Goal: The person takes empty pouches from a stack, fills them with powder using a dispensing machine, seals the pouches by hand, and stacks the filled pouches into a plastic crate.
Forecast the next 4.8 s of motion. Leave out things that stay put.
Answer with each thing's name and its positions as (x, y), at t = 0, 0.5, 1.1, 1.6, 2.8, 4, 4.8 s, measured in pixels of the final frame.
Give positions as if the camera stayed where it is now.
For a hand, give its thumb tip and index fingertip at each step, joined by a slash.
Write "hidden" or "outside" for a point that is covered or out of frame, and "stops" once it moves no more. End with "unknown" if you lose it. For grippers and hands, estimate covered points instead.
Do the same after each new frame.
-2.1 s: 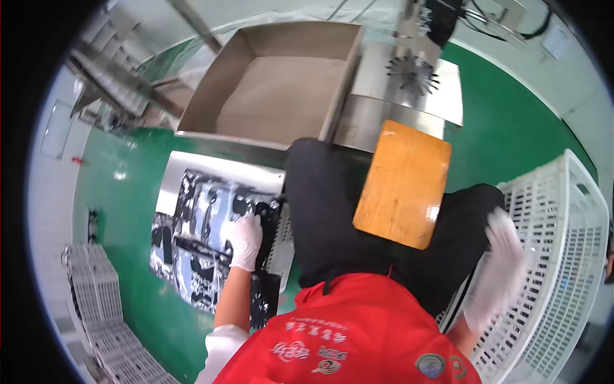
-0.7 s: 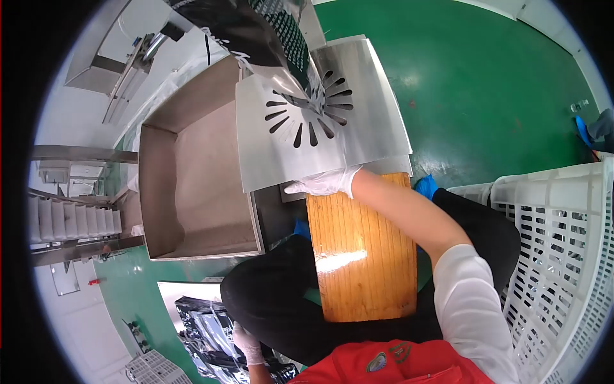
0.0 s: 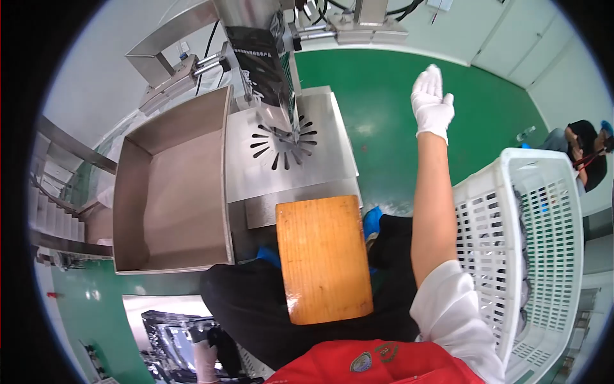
black printed pouch with clear window: (190, 343) (198, 351) (201, 318) (271, 273) (222, 265) (211, 371) outside
left hand: (217, 336)/(214, 338) (163, 355)/(168, 354) (165, 351)/(163, 332) (262, 300)/(261, 292) (251, 280)/(245, 277) (348, 378)/(345, 377) (162, 368)/(172, 351)

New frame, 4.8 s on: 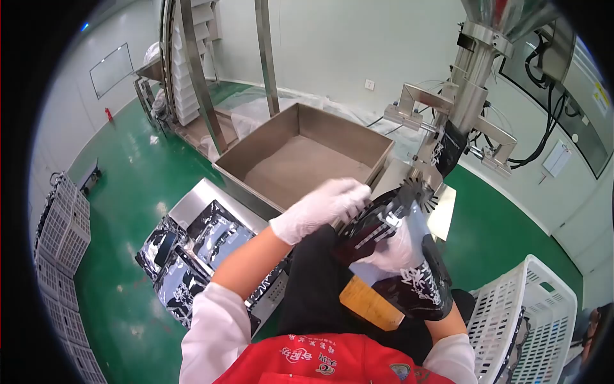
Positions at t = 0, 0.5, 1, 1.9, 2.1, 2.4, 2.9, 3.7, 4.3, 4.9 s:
black printed pouch with clear window: (446, 154) (446, 154) (446, 154) (446, 154) (446, 154) (446, 154) (438, 153) (407, 255) (417, 267) (417, 267)
black printed pouch with clear window: (398, 254) (408, 237) (409, 231) (419, 221) (450, 217) (445, 209) (431, 206) (416, 301) (475, 268) (456, 192)
left hand: (365, 192)/(370, 196) (368, 187)/(365, 191) (365, 182)/(366, 193) (391, 218)/(390, 225) (393, 168)/(391, 175) (400, 144)/(404, 147) (423, 177)/(431, 172) (399, 279)/(380, 254) (402, 212)/(406, 196) (442, 178)/(442, 183)
right hand: (356, 257)/(362, 228) (373, 259)/(377, 222) (411, 229)/(400, 210) (452, 242)/(457, 239) (499, 222)/(497, 221) (467, 184)/(470, 178) (443, 156)/(448, 164) (405, 268)/(411, 273) (485, 223)/(483, 213) (477, 166)/(471, 160)

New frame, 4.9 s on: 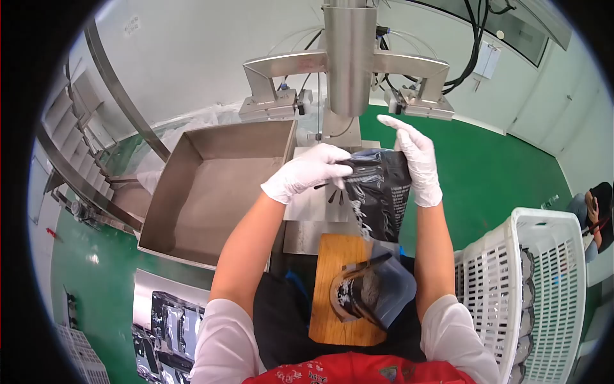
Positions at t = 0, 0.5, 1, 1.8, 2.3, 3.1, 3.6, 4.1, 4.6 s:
black printed pouch with clear window: (372, 291) (372, 291) (372, 291) (372, 291) (364, 299) (339, 276) (342, 269) (343, 281) (347, 276)
black printed pouch with clear window: (379, 192) (356, 157) (355, 133) stops
left hand: (351, 172)/(355, 176) (333, 121)/(334, 114) (301, 145)/(296, 135) (290, 136)/(298, 137) (378, 334)/(336, 282) (310, 283)/(317, 276) (314, 291)/(320, 282) (373, 259)/(373, 260) (347, 288)/(345, 289)
right hand: (399, 131)/(386, 122) (368, 150)/(381, 125) (365, 147)/(365, 148) (359, 145)/(358, 145) (369, 178)/(359, 181) (371, 272)/(368, 266) (389, 245)/(387, 263) (380, 241)/(376, 252) (378, 242)/(376, 250)

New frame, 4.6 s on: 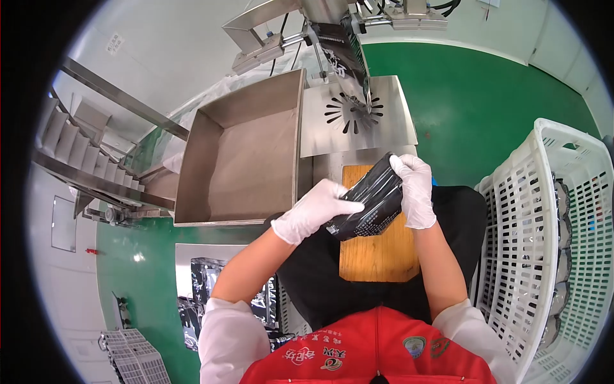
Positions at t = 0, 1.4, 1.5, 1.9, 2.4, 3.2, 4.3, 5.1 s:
black printed pouch with clear window: (367, 204) (367, 221) (371, 223) (369, 241) hidden (536, 343) (516, 351) (520, 358)
left hand: (361, 210)/(360, 212) (334, 193)/(336, 196) (333, 193)/(336, 195) (259, 120)/(285, 107) (319, 130)/(326, 167) (376, 174)/(374, 195) (389, 177)/(386, 196) (374, 174)/(371, 194)
right hand: (391, 159)/(390, 168) (401, 240)/(407, 231) (408, 246)/(414, 239) (477, 252)/(484, 237) unknown

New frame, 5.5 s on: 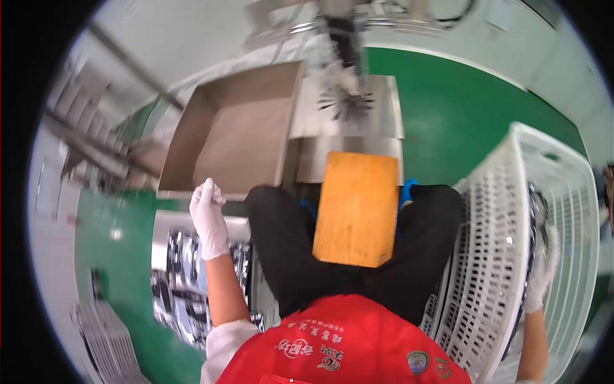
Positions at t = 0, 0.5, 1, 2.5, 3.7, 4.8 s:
black printed pouch with clear window: hidden (213, 267) (213, 267) (212, 263) (276, 149) (285, 125)
left hand: (212, 183)/(213, 195) (197, 281)/(196, 278) (196, 266)/(194, 252) (230, 270)/(231, 271) (289, 158)/(296, 156) (270, 150)/(260, 140)
right hand: (546, 248)/(551, 232) (335, 189)/(301, 182) (198, 266)/(193, 261) (222, 228)/(214, 220) (298, 161)/(286, 141) (286, 139)/(285, 126)

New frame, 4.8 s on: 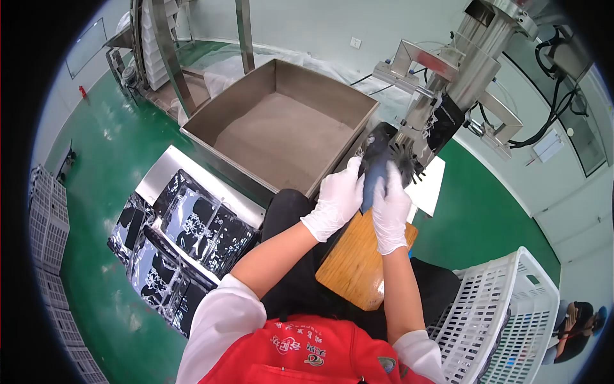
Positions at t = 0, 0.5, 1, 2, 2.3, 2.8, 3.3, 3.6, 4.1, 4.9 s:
black printed pouch with clear window: (439, 128) (439, 128) (439, 128) (439, 128) (439, 128) (439, 128) (439, 128) (439, 128) (436, 122) (393, 240)
black printed pouch with clear window: (382, 163) (384, 175) (396, 221) (389, 255) (395, 254) (391, 239) (448, 237) (435, 203) (430, 186) (400, 315)
left hand: (362, 176)/(357, 162) (391, 213)/(402, 183) (410, 310)/(422, 300) (374, 196)/(366, 203) (371, 190)/(367, 196) (344, 175)/(350, 187) (376, 157)/(372, 161) (389, 105)/(392, 110) (413, 132)/(428, 143) (382, 274)/(360, 234)
right hand: (383, 178)/(386, 166) (397, 183)/(394, 171) (372, 289)/(385, 264) (349, 263)/(367, 225) (351, 251)/(362, 208) (433, 281)/(428, 276) (494, 256)/(481, 259) (462, 189)/(458, 193) (434, 131)/(437, 141) (383, 269)/(392, 272)

